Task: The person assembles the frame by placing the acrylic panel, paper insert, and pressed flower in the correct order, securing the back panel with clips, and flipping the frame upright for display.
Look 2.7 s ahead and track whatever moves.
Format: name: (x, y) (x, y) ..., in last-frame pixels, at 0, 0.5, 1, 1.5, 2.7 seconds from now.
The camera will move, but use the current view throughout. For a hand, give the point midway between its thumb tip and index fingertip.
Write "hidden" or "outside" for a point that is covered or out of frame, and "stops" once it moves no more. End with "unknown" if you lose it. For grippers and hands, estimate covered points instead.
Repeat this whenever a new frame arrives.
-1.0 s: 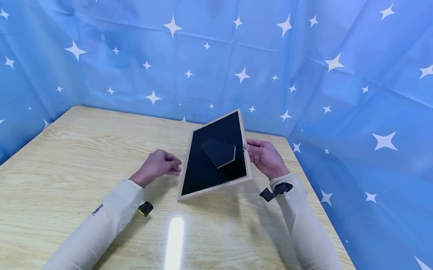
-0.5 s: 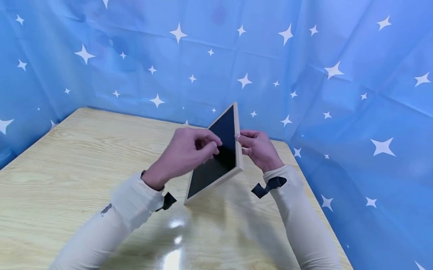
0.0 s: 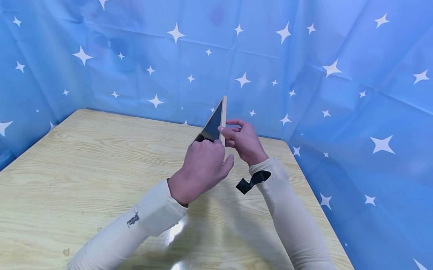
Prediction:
wooden picture frame with pressed flowers: (215, 137) (199, 139) (194, 148) (204, 130) (210, 137)
left hand: (228, 158) (198, 152) (181, 143) (178, 128) (173, 176)
right hand: (227, 125) (222, 141) (211, 169) (227, 154) (246, 150)

